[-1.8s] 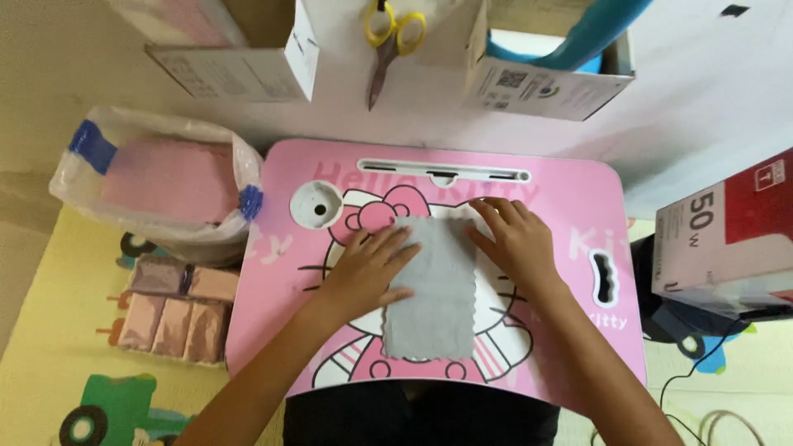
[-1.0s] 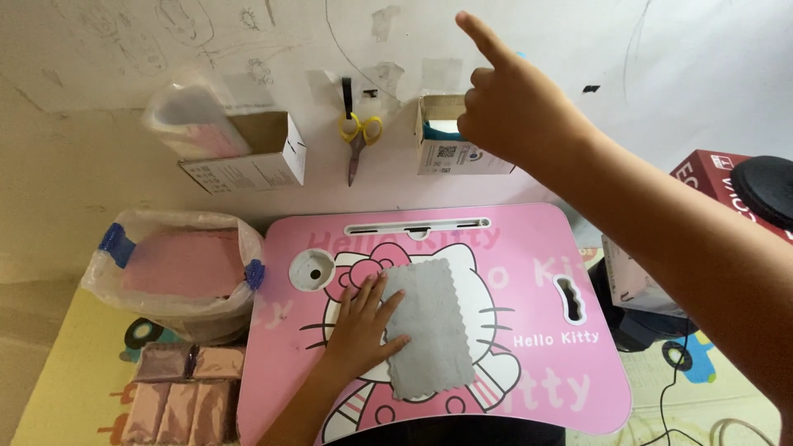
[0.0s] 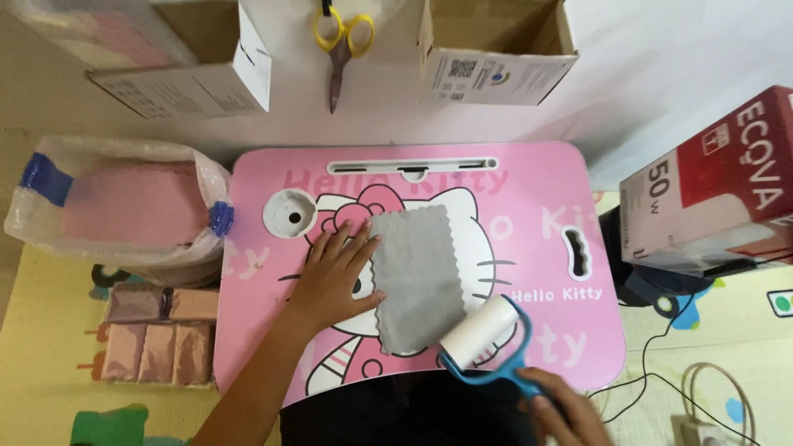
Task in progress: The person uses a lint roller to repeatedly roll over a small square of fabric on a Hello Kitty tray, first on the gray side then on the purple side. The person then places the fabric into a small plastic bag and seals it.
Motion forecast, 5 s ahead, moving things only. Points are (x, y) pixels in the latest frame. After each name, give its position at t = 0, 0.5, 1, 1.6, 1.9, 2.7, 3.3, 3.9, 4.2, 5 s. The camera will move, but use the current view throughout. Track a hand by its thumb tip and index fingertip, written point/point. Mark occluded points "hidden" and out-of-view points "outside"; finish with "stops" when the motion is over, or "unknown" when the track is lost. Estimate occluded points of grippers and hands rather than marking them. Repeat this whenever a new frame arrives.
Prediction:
blue lint roller: (493, 353) (400, 243) (446, 329) (436, 250) (447, 265) (403, 332) (474, 352) (398, 253) (461, 341) (435, 252)
left hand: (385, 294)/(379, 236) (348, 262)/(350, 223) (376, 290)/(371, 241) (375, 286)/(368, 239) (375, 283)/(367, 240) (364, 276)/(362, 244) (368, 275)/(367, 247) (339, 260)/(345, 237) (371, 277)/(371, 246) (369, 273)/(365, 242)
right hand: (535, 399)/(520, 371) (419, 265)/(403, 256) (466, 370)/(454, 365) (441, 285)/(435, 275) (458, 297)/(443, 286) (438, 344)/(421, 352) (508, 389)/(493, 384) (419, 276)/(404, 272) (483, 386)/(474, 374) (445, 288)/(434, 274)

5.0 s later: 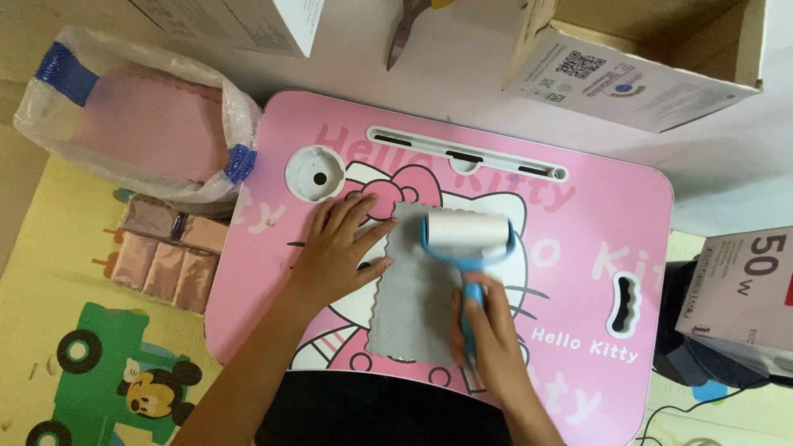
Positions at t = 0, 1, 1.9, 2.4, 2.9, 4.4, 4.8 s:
blue lint roller: (468, 251) (426, 257) (463, 239) (464, 351) (468, 239) (466, 354) (433, 347)
left hand: (390, 255)/(394, 222) (358, 232)/(379, 209) (395, 256)/(395, 223) (395, 257)/(399, 219) (395, 260)/(396, 224) (381, 257)/(391, 222) (382, 255)/(392, 221)
right hand: (469, 300)/(461, 280) (446, 294)/(426, 288) (467, 280)/(454, 260) (464, 410)/(455, 394) (473, 281)/(463, 262) (492, 405)/(475, 395) (478, 378)/(457, 384)

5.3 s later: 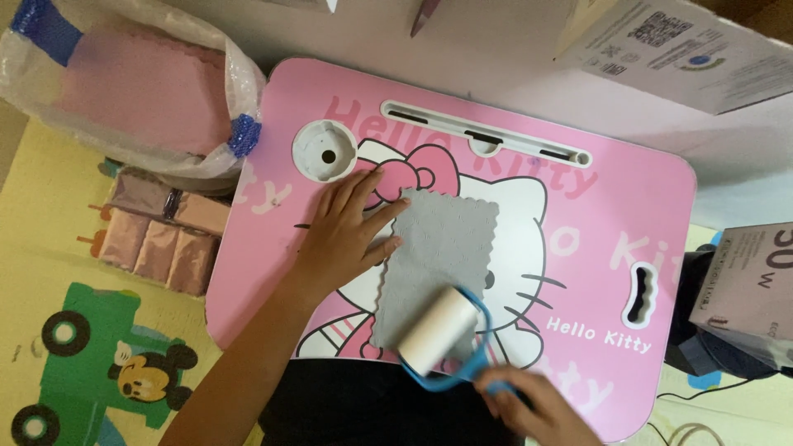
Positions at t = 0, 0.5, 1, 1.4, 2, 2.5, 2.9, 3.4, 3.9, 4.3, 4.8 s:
blue lint roller: (456, 348) (455, 294) (453, 271) (464, 363) (480, 245) (492, 376) (411, 323) (462, 378) (435, 230) (451, 309) (461, 322)
left hand: (399, 237)/(405, 200) (396, 228)/(406, 193) (390, 227)/(409, 196) (399, 240)/(411, 209) (397, 238)/(405, 209) (397, 240)/(406, 209) (396, 240)/(405, 209) (395, 242)/(405, 210) (375, 215)/(392, 187) (395, 242)/(410, 215) (401, 245)/(415, 214)
right hand: (497, 392)/(478, 394) (466, 341)/(449, 329) (467, 316)/(450, 307) (464, 428)/(456, 402) (481, 293)/(471, 267) (530, 426)/(511, 418) (445, 351)/(427, 356) (483, 443)/(468, 420) (450, 270)/(432, 254) (463, 363)/(450, 350) (456, 381)/(451, 363)

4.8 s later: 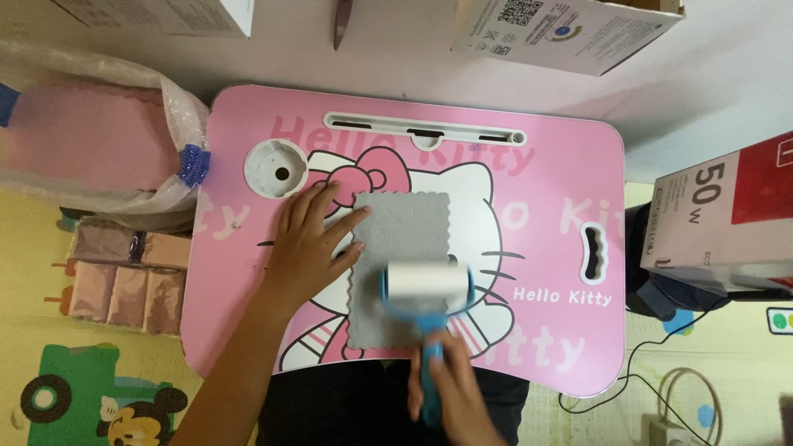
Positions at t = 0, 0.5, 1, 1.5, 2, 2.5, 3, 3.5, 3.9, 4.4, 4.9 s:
gray and purple scalloped cloth: (396, 256) (396, 256) (396, 256) (396, 256) (396, 256) (396, 256) (396, 256) (422, 282) (418, 294) (427, 265) (430, 281)
blue lint roller: (428, 302) (430, 239) (451, 365) (730, 150) outside outside outside stops
left hand: (360, 241)/(367, 208) (360, 244)/(366, 212) (364, 242)/(371, 209) (373, 245)/(378, 209) (376, 238)/(379, 200) (376, 234)/(380, 200) (372, 235)/(375, 197) (380, 214)/(377, 192) (382, 223)/(379, 221) (386, 195)/(388, 189) (384, 266)/(386, 260)
right hand: (432, 358)/(425, 344) (435, 285)/(428, 274) (474, 418)/(460, 410) (705, 264)/outside outside outside (620, 78)/(499, 104) (479, 236)/(474, 201) (466, 226)/(463, 212) (487, 207)/(482, 189) (495, 277)/(488, 274)

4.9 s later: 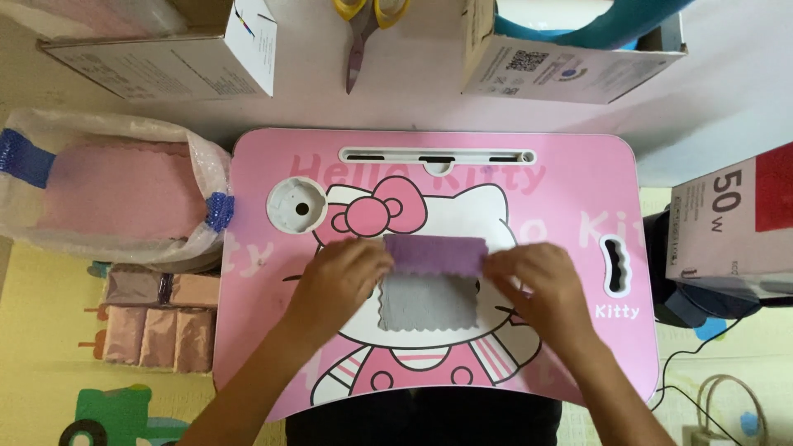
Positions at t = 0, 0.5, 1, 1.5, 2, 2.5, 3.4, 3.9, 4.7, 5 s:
gray and purple scalloped cloth: (431, 279) (430, 287) (428, 286) (428, 285) (425, 288) (418, 290) (419, 277) stops
blue lint roller: (589, 27) (589, 27) (589, 27) (589, 27) (589, 27) (589, 27) outside outside (473, 340) (455, 272)
left hand: (387, 266)/(388, 261) (371, 308)/(385, 316) (370, 312)/(384, 316) (371, 311)/(381, 316) (362, 292)/(372, 289) (377, 288)/(380, 253) (399, 301)/(387, 237) (401, 297)/(389, 235) (400, 300)/(389, 235) (396, 290)/(386, 234)
right hand: (489, 269)/(482, 267) (482, 321)/(478, 321) (484, 316)/(476, 318) (482, 322)/(472, 320) (437, 357)/(427, 349) (437, 355)/(420, 345) outside/(635, 13) outside (494, 399)/(489, 369) (466, 325)/(467, 300)

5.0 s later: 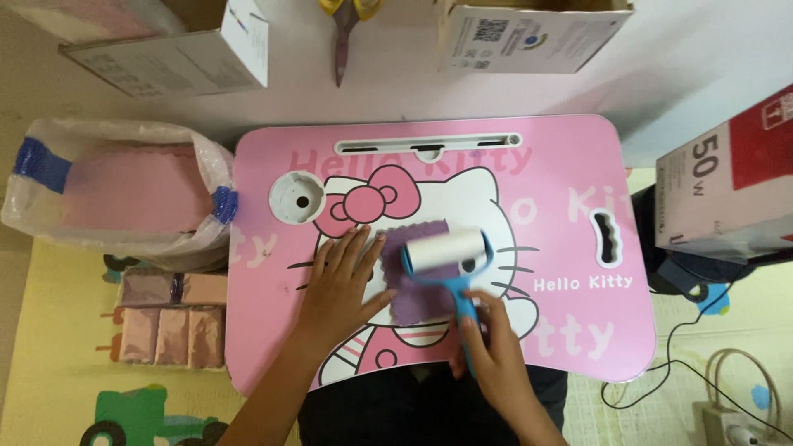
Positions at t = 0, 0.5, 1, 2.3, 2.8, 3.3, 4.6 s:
blue lint roller: (451, 269) (461, 286) (446, 297) (431, 255) (459, 321) (416, 252) (457, 282)
left hand: (396, 290)/(383, 236) (401, 305)/(385, 240) (387, 285)/(381, 240) (392, 312)/(377, 254) (392, 314)/(379, 249) (396, 319)/(359, 242) (393, 310)/(386, 259)
right hand: (465, 320)/(465, 296) (480, 335)/(475, 316) (482, 335)/(465, 318) (443, 301)/(429, 284) (481, 374)/(467, 361) (434, 286)/(423, 281) (468, 328)/(455, 319)

